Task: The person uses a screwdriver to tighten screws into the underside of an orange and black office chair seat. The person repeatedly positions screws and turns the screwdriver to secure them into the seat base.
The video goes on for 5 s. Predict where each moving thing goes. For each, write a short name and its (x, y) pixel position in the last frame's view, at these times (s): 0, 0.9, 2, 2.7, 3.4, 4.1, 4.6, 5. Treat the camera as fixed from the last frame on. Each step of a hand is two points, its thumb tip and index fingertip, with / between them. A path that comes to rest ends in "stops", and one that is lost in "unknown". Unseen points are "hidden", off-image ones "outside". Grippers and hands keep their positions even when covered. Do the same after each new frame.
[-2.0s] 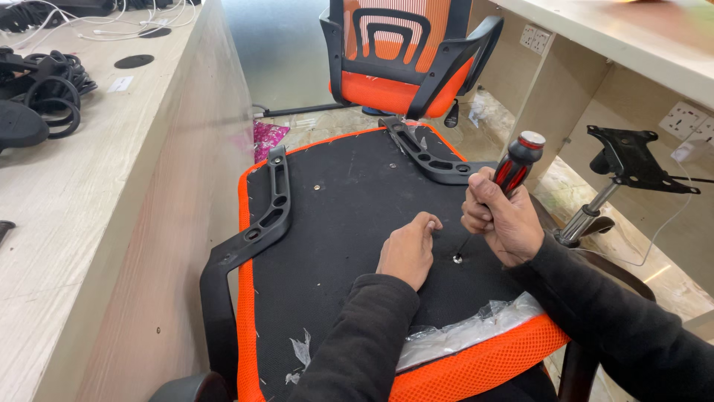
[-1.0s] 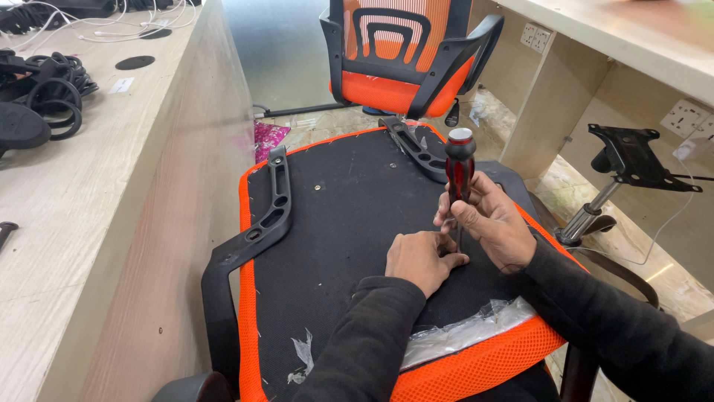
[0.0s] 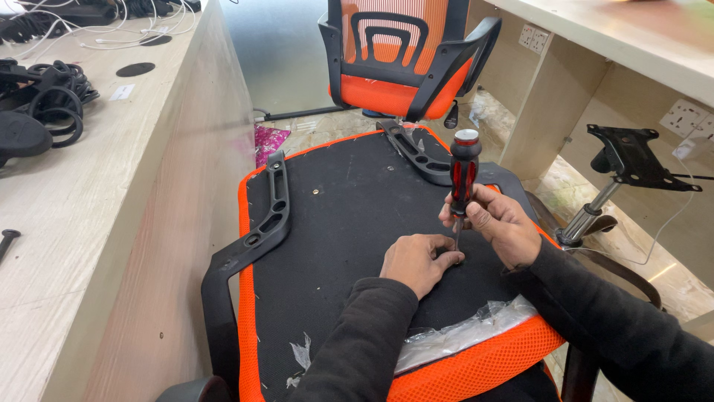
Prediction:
red and black screwdriver: (461, 189) (458, 193) (469, 189) (470, 194) (474, 182) (472, 194) (472, 190) (469, 196)
right hand: (469, 207)/(452, 198) (457, 231)/(454, 223) (459, 236)/(458, 225) stops

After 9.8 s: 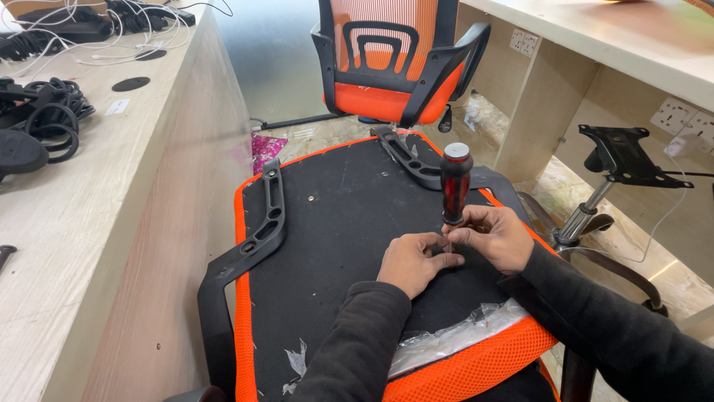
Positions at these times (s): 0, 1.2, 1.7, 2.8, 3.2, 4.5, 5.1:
red and black screwdriver: (454, 199) (466, 190) (460, 187) (463, 191) (457, 188) (461, 187) (455, 184)

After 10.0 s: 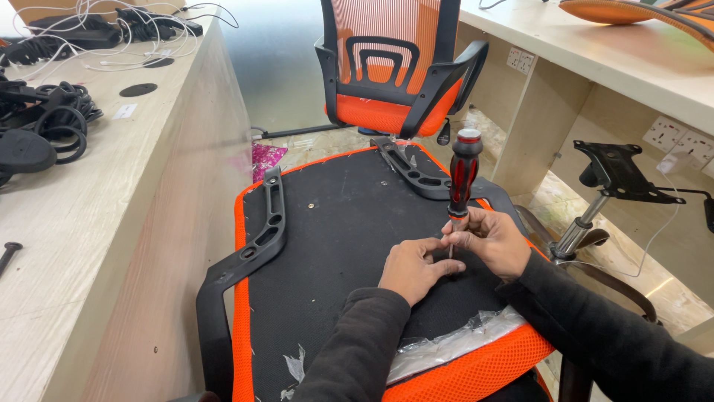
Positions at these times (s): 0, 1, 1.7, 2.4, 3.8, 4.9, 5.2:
left hand: (460, 268)/(450, 252) (462, 267)/(447, 264) (458, 268)/(445, 264) (458, 268)/(452, 256) (464, 270)/(447, 267) (462, 262)/(447, 254) (460, 264)/(451, 264)

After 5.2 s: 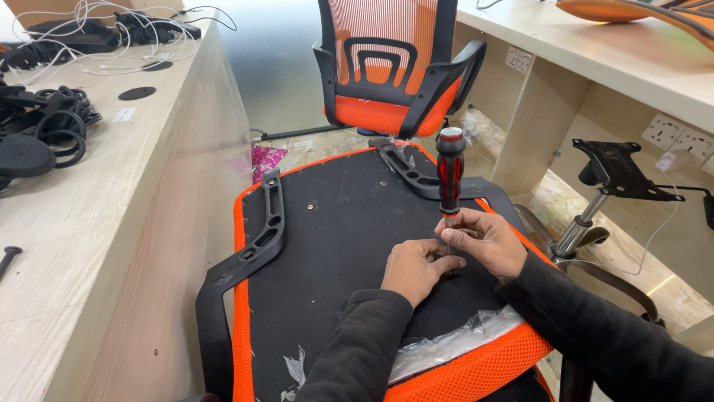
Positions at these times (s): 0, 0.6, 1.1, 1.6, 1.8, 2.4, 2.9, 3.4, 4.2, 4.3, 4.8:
red and black screwdriver: (450, 189) (454, 188) (451, 189) (461, 189) (468, 185) (414, 245) (423, 248) (423, 248) hidden hidden hidden
left hand: (460, 263)/(451, 264) (463, 264)/(448, 265) (463, 275)/(450, 270) (460, 274)/(457, 262) (458, 274)/(447, 266) (462, 270)/(441, 256) (430, 242)/(416, 246) (430, 241)/(415, 248) (434, 245)/(415, 250) stops
right hand: (449, 235)/(443, 230) (448, 235)/(443, 235) (451, 231)/(445, 232) (454, 231)/(447, 229) (462, 223)/(453, 222) (450, 248)/(442, 239) (434, 269)/(440, 258) (445, 274)/(440, 271) (449, 270)/(440, 266) stops

